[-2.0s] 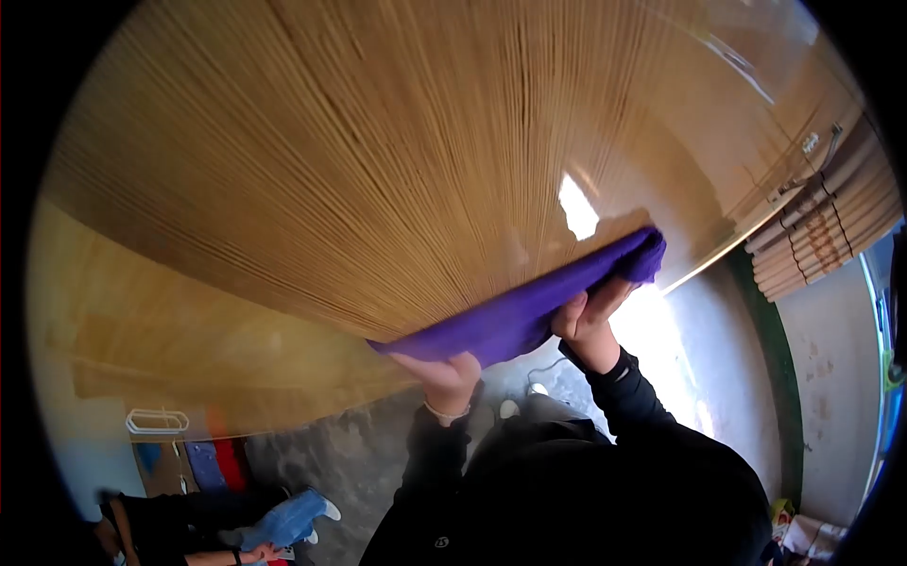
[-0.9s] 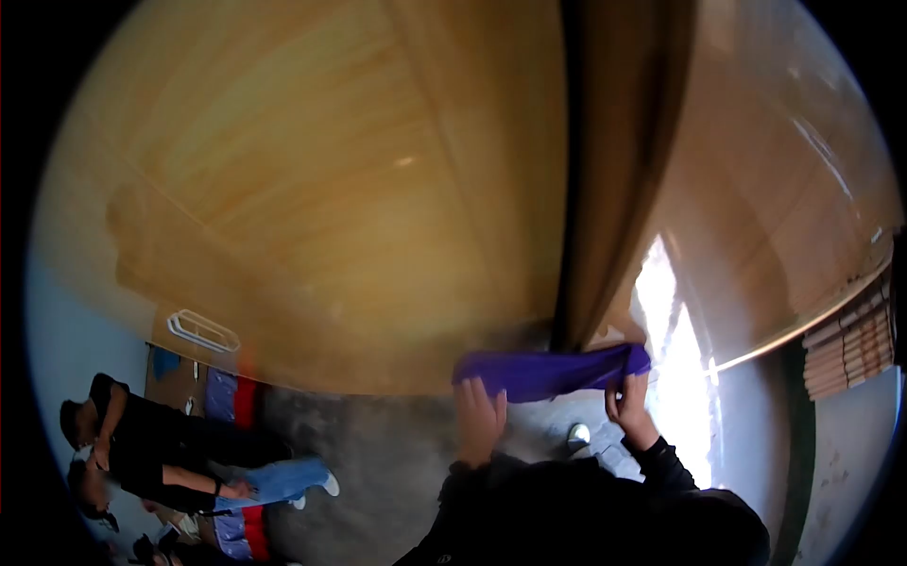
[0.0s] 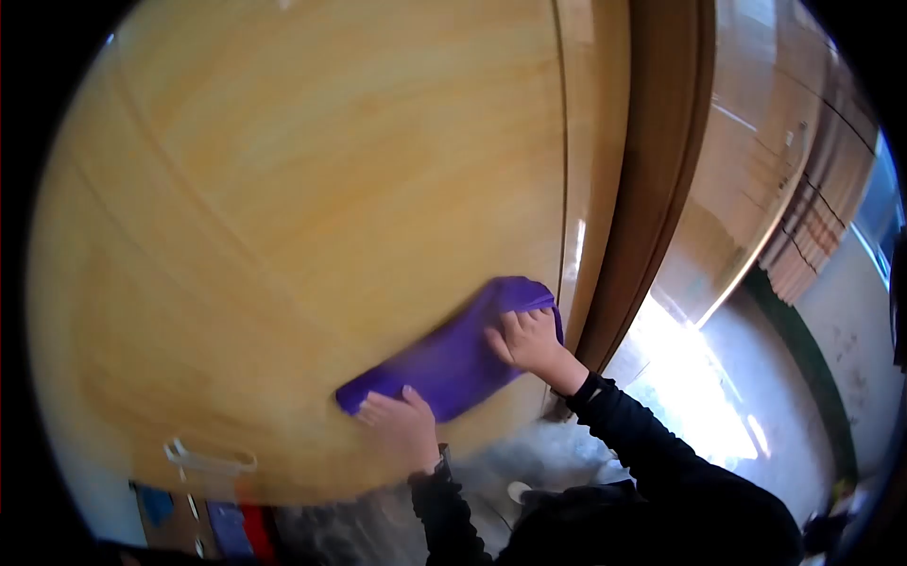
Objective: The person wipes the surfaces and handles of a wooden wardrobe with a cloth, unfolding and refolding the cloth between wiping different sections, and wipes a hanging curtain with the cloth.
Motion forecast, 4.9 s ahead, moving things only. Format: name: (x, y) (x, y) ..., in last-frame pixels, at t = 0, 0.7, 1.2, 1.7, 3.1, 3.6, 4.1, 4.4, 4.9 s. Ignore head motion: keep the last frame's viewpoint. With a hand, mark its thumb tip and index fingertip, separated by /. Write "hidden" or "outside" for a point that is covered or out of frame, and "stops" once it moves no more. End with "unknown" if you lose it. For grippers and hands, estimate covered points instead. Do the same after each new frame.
purple cloth: (451, 357) (633, 394) (714, 233) (728, 219) (792, 186) (776, 242) (732, 289) (725, 317) (772, 264)
left hand: (397, 389)/(360, 396) (611, 418)/(583, 409) (667, 277)/(635, 273) (694, 256)/(664, 267) (787, 212)/(784, 201) (754, 266)/(747, 256) (670, 374)/(653, 418) (681, 396)/(648, 437) (766, 283)/(767, 275)
right hand: (486, 330)/(496, 314) (673, 390)/(681, 367) (745, 230)/(753, 202) (739, 199)/(748, 173) (794, 177)/(799, 164) (787, 232)/(788, 201) (780, 268)/(776, 248) (789, 310)/(796, 289) (770, 250)/(770, 237)

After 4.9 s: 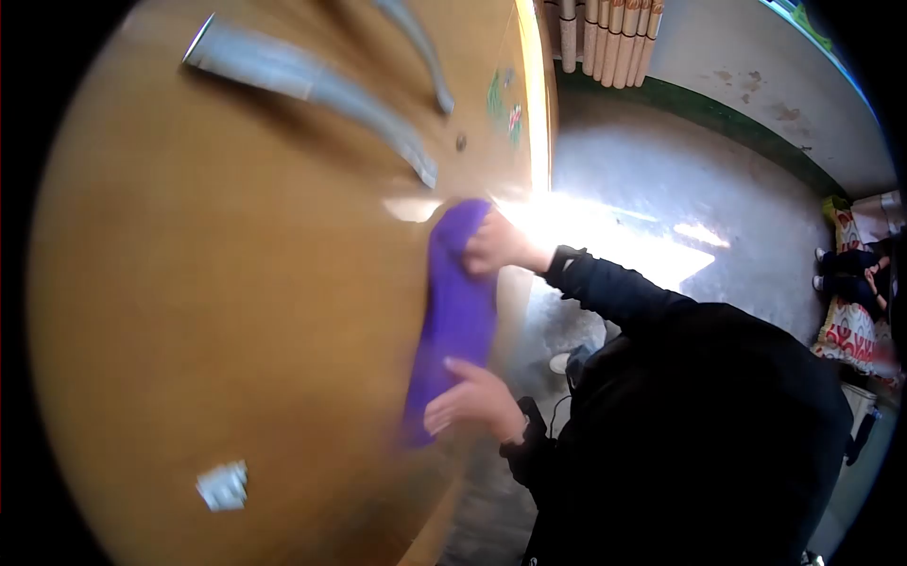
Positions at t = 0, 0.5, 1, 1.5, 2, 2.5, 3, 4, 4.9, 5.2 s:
purple cloth: (453, 318) (512, 142) (477, 397) (401, 554) (456, 445) outside (467, 54) outside outside outside
left hand: (450, 363)/(416, 413) (521, 178)/(502, 151) (475, 433)/(461, 421) outside (406, 515)/outside (422, 29)/(355, 26) (447, 103)/(420, 105) outside outside outside
right hand: (459, 259)/(446, 242) (525, 114)/(532, 91) (495, 366)/(492, 342) (456, 531)/(418, 514) (541, 377)/(553, 278) outside (498, 52)/(474, 41) outside unknown

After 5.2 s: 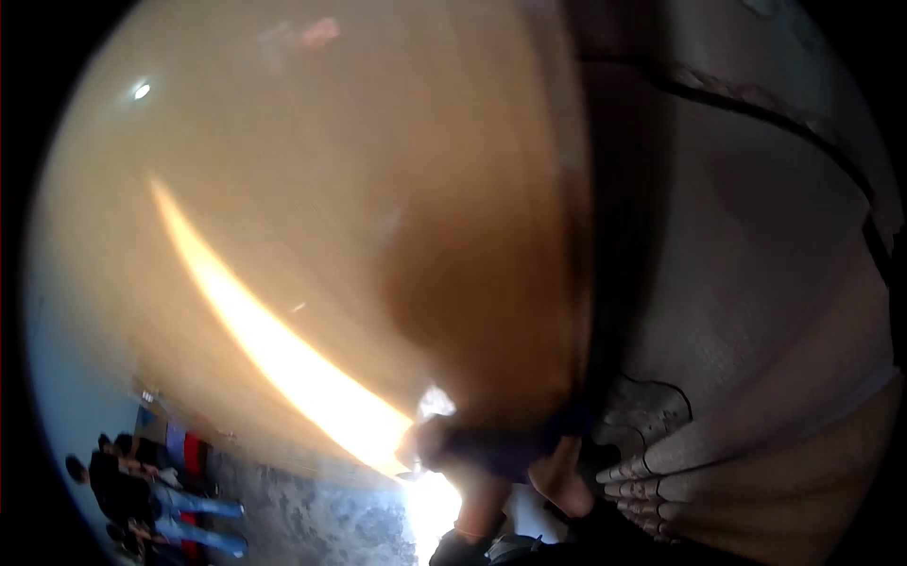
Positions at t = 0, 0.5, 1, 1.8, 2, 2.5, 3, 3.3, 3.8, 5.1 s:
purple cloth: (496, 450) (377, 426) (276, 421) (422, 450) (415, 446) (363, 460) (290, 459) (276, 453) (252, 435) (172, 406)
left hand: (509, 438)/(472, 423) (376, 430)/(340, 412) (286, 424)/(269, 401) (439, 480)/(440, 468) (448, 462)/(431, 452) (363, 471)/(343, 463) (279, 466)/(268, 455) (264, 462)/(254, 452) (245, 444)/(240, 436) (178, 412)/(170, 401)
right hand: (531, 440)/(550, 410) (389, 412)/(439, 377) (254, 433)/(243, 415) (382, 446)/(384, 410) (371, 434)/(359, 409) (375, 466)/(372, 447) (309, 454)/(303, 439) (296, 448)/(292, 434) (261, 435)/(275, 427) (170, 408)/(165, 395)

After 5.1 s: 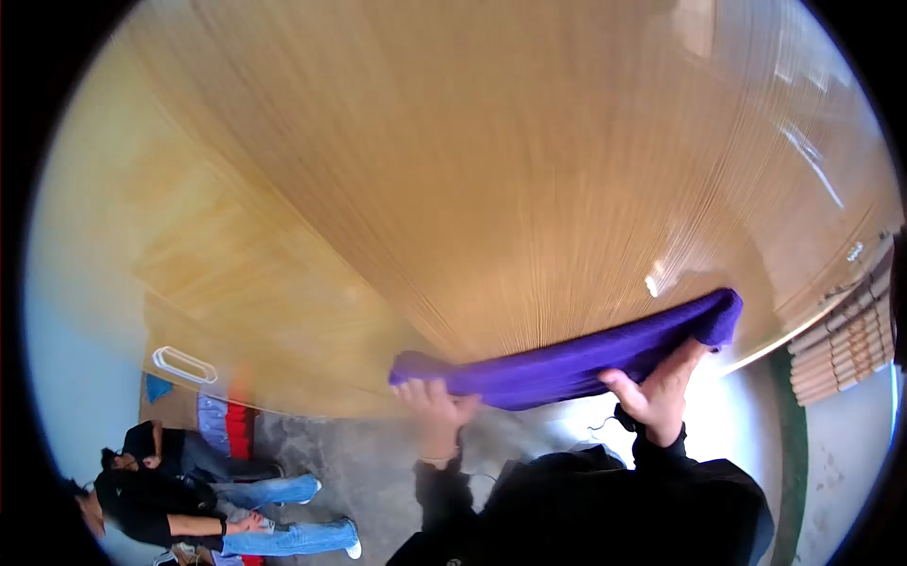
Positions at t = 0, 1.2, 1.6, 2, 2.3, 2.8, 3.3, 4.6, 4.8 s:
purple cloth: (567, 368) (598, 317) (619, 388) (697, 381) (738, 346) (690, 388) (596, 398) (350, 385) (267, 367)
left hand: (475, 389)/(421, 363) (423, 391)/(341, 350) (548, 414)/(510, 405) (648, 393)/(624, 377) (709, 344)/(687, 334) (646, 435)/(637, 418) (517, 437)/(500, 419) (317, 396)/(291, 369) (252, 376)/(219, 363)
right hand: (597, 376)/(697, 309) (687, 325)/(720, 285) (674, 380)/(679, 365) (739, 378)/(750, 355) (767, 334)/(783, 315) (729, 378)/(740, 357) (657, 380)/(691, 350) (415, 382)/(458, 384) (311, 355)/(331, 338)

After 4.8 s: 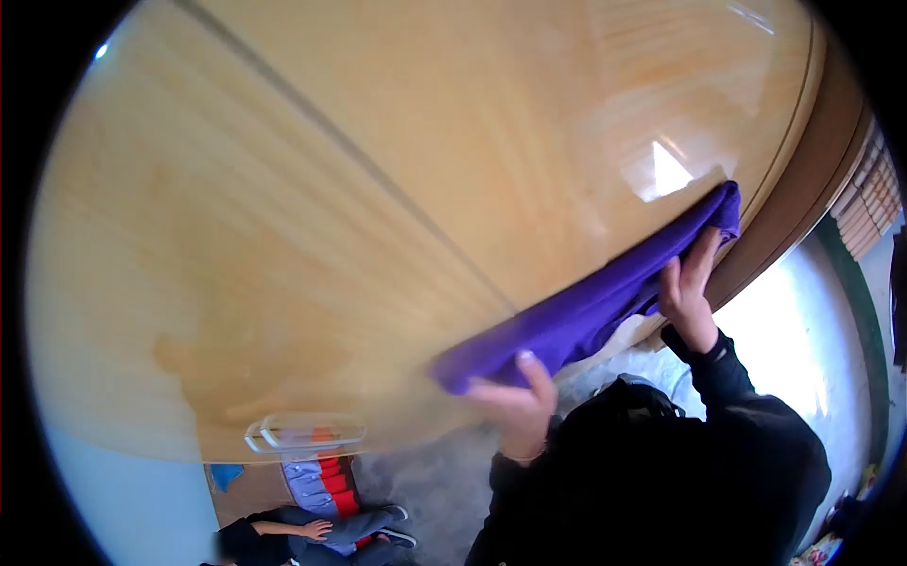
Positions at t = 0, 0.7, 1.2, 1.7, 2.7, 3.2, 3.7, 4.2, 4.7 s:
purple cloth: (592, 308) (481, 382) (584, 362) (611, 366) (795, 442) (849, 353) (886, 300) hidden hidden
left hand: (528, 357)/(451, 367) (376, 385)/(292, 406) (537, 366)/(493, 367) (580, 365)/(584, 349) (762, 430)/(766, 414) (826, 335)/(826, 324) (873, 269)/(874, 267) unknown
right hand: (663, 250)/(710, 201) (560, 370)/(549, 345) (617, 357)/(630, 328) (637, 389)/(657, 357) (796, 470)/(816, 461) (859, 376)/(871, 367) (885, 323)/(894, 322) unknown

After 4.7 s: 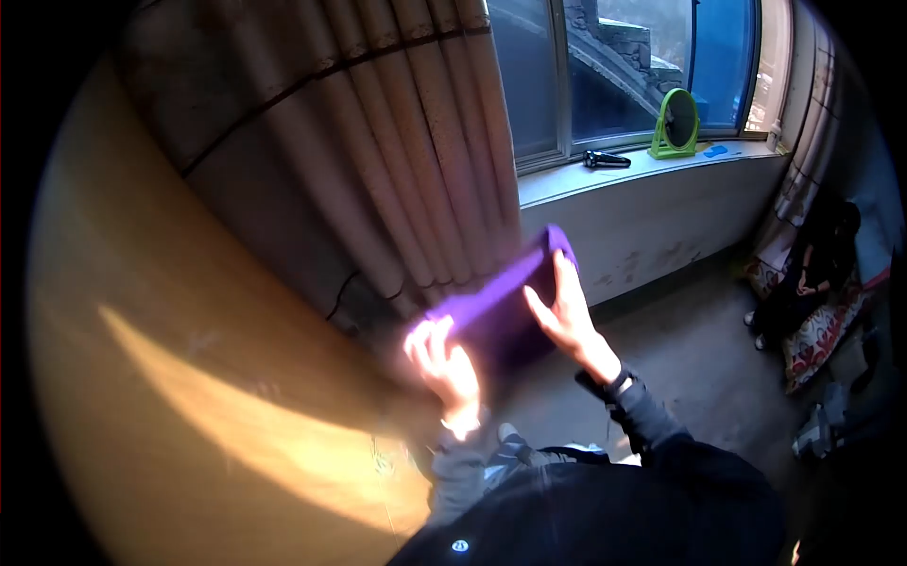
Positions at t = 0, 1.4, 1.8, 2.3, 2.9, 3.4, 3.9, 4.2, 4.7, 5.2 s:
purple cloth: (493, 308) (450, 206) (434, 136) (477, 256) (457, 165) (452, 208) (475, 262) (461, 198) (494, 278) (468, 222)
left hand: (450, 340)/(446, 323) (387, 246)/(380, 240) (368, 151)/(358, 141) (459, 260)/(451, 249) (363, 178)/(355, 167) (406, 213)/(388, 195) (419, 300)/(415, 291) (386, 227)/(379, 212) (442, 310)/(444, 304) (414, 257)/(414, 245)
right hand: (531, 294)/(560, 252) (494, 205)/(508, 160) (469, 118)/(489, 86) (491, 253)/(497, 227) (518, 150)/(535, 113) (484, 188)/(490, 164) (527, 260)/(529, 231) (508, 186)/(513, 156) (532, 287)/(527, 257) (507, 215)/(511, 185)

